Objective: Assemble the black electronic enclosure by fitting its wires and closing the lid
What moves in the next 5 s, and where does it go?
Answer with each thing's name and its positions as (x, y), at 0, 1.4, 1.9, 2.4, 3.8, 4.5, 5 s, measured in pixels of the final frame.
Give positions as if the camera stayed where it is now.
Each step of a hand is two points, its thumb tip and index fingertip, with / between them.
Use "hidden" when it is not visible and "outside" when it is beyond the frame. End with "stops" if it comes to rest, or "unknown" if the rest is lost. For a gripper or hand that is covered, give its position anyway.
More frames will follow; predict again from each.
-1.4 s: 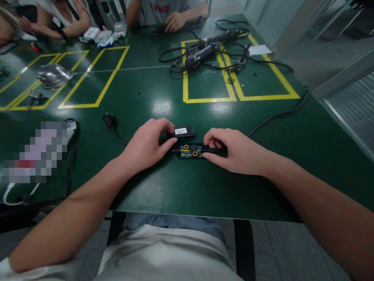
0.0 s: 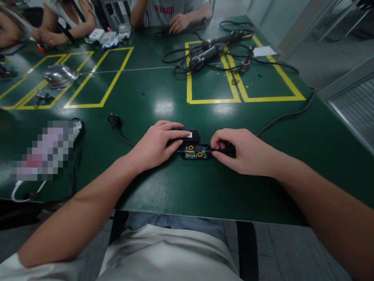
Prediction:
black enclosure lid with white label: (187, 136) (188, 136) (188, 138) (188, 138) (197, 148) stops
left hand: (180, 139)/(190, 136) (180, 142)/(182, 137) (181, 152)/(180, 154) (180, 152)/(181, 156) (186, 156)/(201, 150) stops

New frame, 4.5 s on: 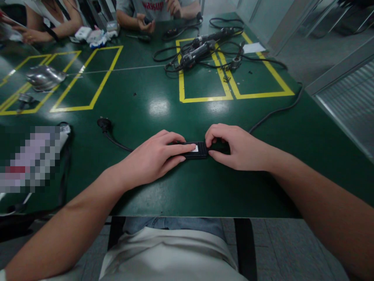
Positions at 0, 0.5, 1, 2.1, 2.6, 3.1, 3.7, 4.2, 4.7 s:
black enclosure lid with white label: (193, 148) (193, 148) (193, 149) (179, 134) (179, 134) (179, 133) (191, 148) (184, 133) (180, 134)
left hand: (184, 158)/(196, 149) (183, 157)/(197, 149) (183, 158)/(196, 150) (175, 154)/(175, 154) (174, 152)/(173, 156) (173, 139)/(181, 132) (183, 157)/(192, 150) (179, 140)/(181, 132) (175, 152)/(171, 152)

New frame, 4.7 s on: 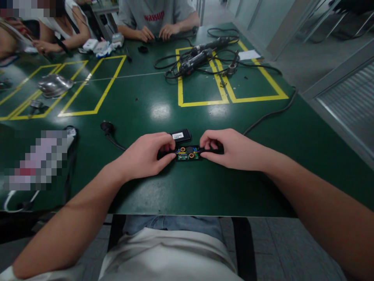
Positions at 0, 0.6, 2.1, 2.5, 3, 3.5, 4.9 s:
black enclosure lid with white label: (178, 136) (178, 136) (178, 136) (175, 134) (186, 140) (190, 149) (189, 145)
left hand: (174, 154)/(171, 154) (174, 152)/(172, 155) (175, 151)/(176, 153) (170, 142)/(176, 136) (179, 150)/(188, 139) (182, 158)/(192, 151) (181, 153)/(186, 140)
right hand: (202, 155)/(204, 152) (205, 151)/(205, 153) (205, 155)/(206, 154) (203, 152)/(204, 152) (205, 154)/(207, 152) (208, 156)/(206, 150) (201, 159)/(201, 145)

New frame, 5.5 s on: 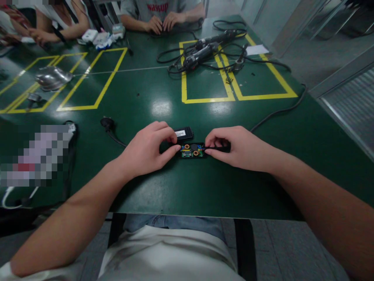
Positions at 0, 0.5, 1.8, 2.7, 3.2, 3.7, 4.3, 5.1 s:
black enclosure lid with white label: (180, 133) (180, 133) (194, 146) (185, 127) (182, 136) (182, 136) (182, 136) (177, 132)
left hand: (178, 146)/(174, 146) (178, 150)/(174, 151) (188, 156)/(197, 147) (181, 137)/(184, 125) (180, 153)/(177, 154) (177, 151)/(175, 155) (177, 151)/(176, 154) (175, 139)/(179, 131)
right hand: (206, 152)/(207, 152) (208, 150)/(208, 151) (213, 152)/(211, 144) (209, 148)/(213, 147) (207, 152)/(208, 152) (210, 151)/(211, 153) (209, 152)/(212, 155) (215, 150)/(211, 147)

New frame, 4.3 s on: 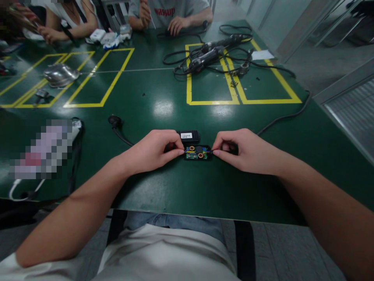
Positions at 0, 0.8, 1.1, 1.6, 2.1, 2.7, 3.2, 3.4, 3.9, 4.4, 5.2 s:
black enclosure lid with white label: (186, 137) (181, 133) (197, 138) (197, 148) (189, 131) (186, 134) (186, 134) (186, 134) (194, 134) (198, 147) (187, 133)
left hand: (181, 151)/(179, 155) (179, 140)/(183, 131) (189, 149)/(199, 134) (189, 157)/(200, 148) (183, 140)/(186, 128) (181, 153)/(178, 153) (180, 151)/(179, 155) (183, 149)/(183, 149) (186, 143)/(196, 134) (190, 153)/(200, 146) (183, 150)/(181, 150)
right hand: (213, 153)/(215, 157) (218, 151)/(215, 148) (220, 154)/(217, 147) (219, 154)/(216, 149) (219, 153)/(215, 149) (210, 153)/(212, 152) (214, 152)/(214, 154) (213, 153)/(215, 153) (220, 154)/(211, 143) (220, 155)/(212, 145) (209, 151)/(211, 150)

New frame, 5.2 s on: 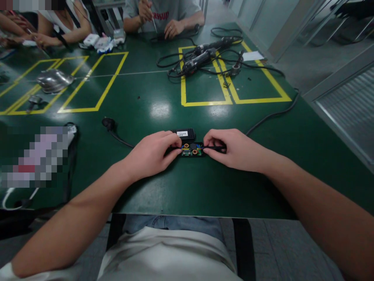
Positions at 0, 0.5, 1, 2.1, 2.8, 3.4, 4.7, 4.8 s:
black enclosure lid with white label: (182, 134) (182, 134) (182, 134) (182, 134) (190, 133) (192, 147) (184, 137) (184, 137)
left hand: (179, 151)/(177, 152) (180, 149)/(178, 151) (176, 149)/(178, 153) (174, 152)/(176, 155) (181, 144)/(189, 130) (184, 156)/(193, 150) (176, 152)/(175, 153) (176, 153)/(175, 155)
right hand: (205, 151)/(206, 151) (207, 149)/(208, 150) (208, 151)/(211, 154) (208, 151)/(211, 154) (216, 154)/(221, 150) (216, 155)/(220, 151) (209, 150)/(208, 151) (211, 150)/(211, 153)

